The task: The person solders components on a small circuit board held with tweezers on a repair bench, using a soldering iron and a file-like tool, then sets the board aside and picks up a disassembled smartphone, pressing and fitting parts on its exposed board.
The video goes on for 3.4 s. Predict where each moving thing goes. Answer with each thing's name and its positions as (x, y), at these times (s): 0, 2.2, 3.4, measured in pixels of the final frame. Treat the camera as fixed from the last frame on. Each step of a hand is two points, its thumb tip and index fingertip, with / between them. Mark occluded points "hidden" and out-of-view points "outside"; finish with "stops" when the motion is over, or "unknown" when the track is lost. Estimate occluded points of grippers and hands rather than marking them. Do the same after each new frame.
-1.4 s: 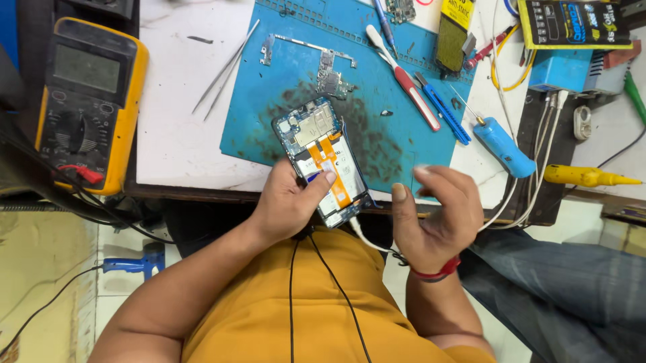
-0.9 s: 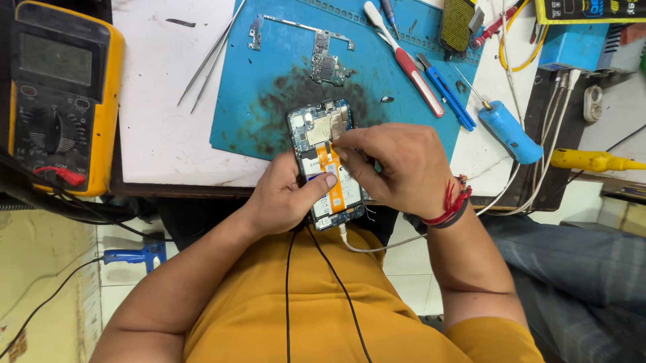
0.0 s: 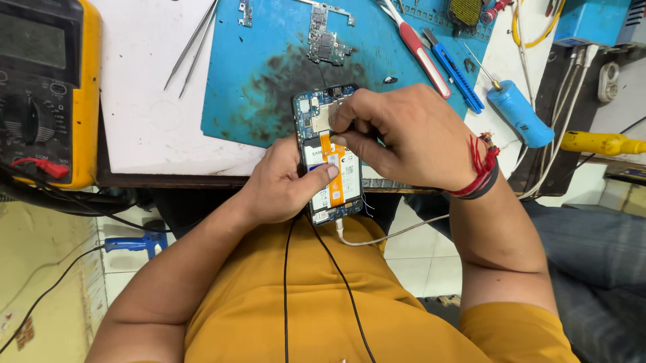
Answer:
disassembled smartphone with white cable plugged in: (329, 154) hidden (338, 175)
left hand: (332, 169)/(339, 154) (418, 316)/(454, 255) (349, 197)/(358, 179)
right hand: (344, 141)/(346, 130) (452, 308)/(455, 294) (365, 158)/(376, 103)

